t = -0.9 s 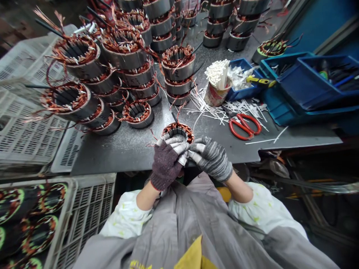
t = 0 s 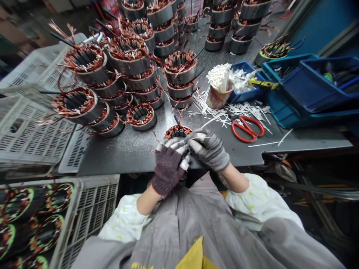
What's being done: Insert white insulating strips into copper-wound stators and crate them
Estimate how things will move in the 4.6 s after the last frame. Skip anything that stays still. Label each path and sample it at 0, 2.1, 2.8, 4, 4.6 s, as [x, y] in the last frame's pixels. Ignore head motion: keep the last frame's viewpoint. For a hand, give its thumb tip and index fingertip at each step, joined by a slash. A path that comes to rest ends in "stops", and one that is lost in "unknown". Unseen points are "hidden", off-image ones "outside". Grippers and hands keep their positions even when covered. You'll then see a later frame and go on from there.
white insulating strip: hidden hidden [195, 159] [188, 148] [201, 162]

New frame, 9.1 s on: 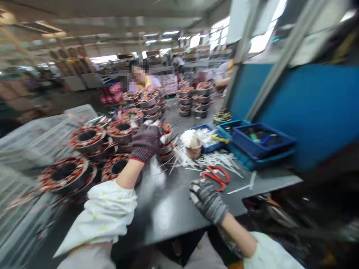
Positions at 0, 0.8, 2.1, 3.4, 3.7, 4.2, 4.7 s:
copper-wound stator: [160, 134] [173, 194] [174, 195] [171, 198] stops
white insulating strip: hidden hidden hidden [201, 141] [192, 189] [189, 221] [178, 201]
left hand: [163, 139]/[157, 131] [180, 221]/[179, 208] [173, 213]/[176, 200] [175, 215]/[177, 205] [175, 217]/[178, 204] [174, 213]/[175, 202] [174, 208]/[170, 194]
right hand: [192, 194]/[190, 189] [197, 193]/[194, 188] [175, 212]/[176, 207] [205, 137]/[207, 136] [210, 220]/[202, 222] [205, 249]/[197, 252] [188, 222]/[181, 224]

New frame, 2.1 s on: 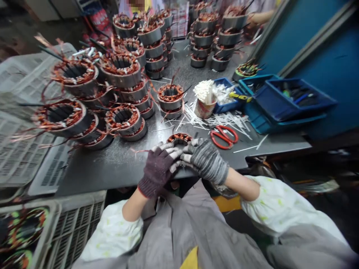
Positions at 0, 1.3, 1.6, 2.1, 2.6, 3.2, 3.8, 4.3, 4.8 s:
copper-wound stator: [180, 148] [177, 150] [178, 151] [179, 152] [179, 152] [178, 151] [177, 150] [177, 151] [184, 156]
white insulating strip: hidden [217, 94] [202, 142] [195, 168] [185, 153] [186, 161] [188, 163] [188, 162] [189, 153]
left hand: [178, 162]/[182, 152] [180, 164]/[183, 156] [180, 165]/[183, 155] [180, 162]/[181, 154] [180, 158]/[176, 146] [184, 164]/[186, 156] [185, 167]/[188, 159] [184, 165]/[186, 156] [187, 170]/[187, 166]
right hand: [180, 162]/[180, 158] [225, 88]/[226, 87] [218, 168]/[210, 169] [208, 188]/[202, 190] [194, 169]/[186, 170] [189, 160]/[189, 160] [187, 163]/[186, 161] [193, 163]/[192, 165] unknown

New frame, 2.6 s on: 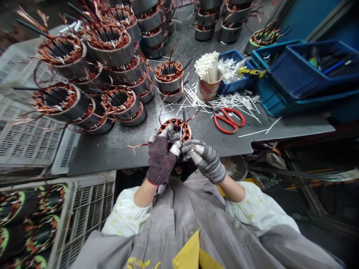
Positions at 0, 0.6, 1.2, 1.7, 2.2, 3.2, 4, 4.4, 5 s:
copper-wound stator: [174, 134] [174, 134] [175, 133] [174, 134] [181, 139] [173, 139] [170, 133] stops
white insulating strip: [182, 136] [184, 145] [185, 147] [185, 145] [187, 137] [191, 120] hidden hidden hidden
white insulating strip: hidden hidden hidden hidden hidden hidden [212, 99] [203, 117] [204, 128]
left hand: [177, 142]/[173, 129] [181, 148]/[184, 140] [182, 151]/[185, 142] [181, 148]/[183, 140] [184, 154]/[185, 149] [174, 154]/[180, 150] [174, 146]/[179, 137] stops
right hand: [190, 152]/[183, 154] [187, 144]/[187, 144] [184, 146]/[184, 145] [190, 146]/[189, 148] unknown

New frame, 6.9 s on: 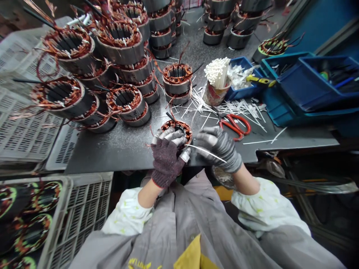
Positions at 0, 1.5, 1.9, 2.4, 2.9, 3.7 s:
white insulating strip: hidden [202, 140] [202, 152] [189, 147] [188, 155] [182, 147]
left hand: [187, 148]/[185, 140] [177, 153]/[181, 146] [174, 153]/[179, 144] [176, 150]/[178, 143] [176, 151]/[179, 143] [178, 151]/[181, 144]
right hand: [197, 144]/[193, 136] [200, 166]/[194, 162] [211, 186]/[201, 185] [192, 166]/[182, 165] [195, 169]/[186, 168] [186, 149]/[187, 150]

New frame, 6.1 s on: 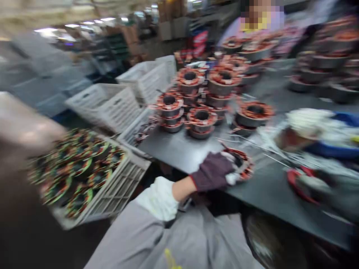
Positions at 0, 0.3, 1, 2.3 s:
copper-wound stator: [238, 164] [242, 159] stops
red-handled scissors: hidden [296, 175] [255, 180] hidden
white insulating strip: hidden [249, 159] [242, 156] [243, 158]
left hand: [243, 182]/[234, 177] [227, 163]/[230, 157] [233, 167]/[232, 165] [224, 158]/[229, 153]

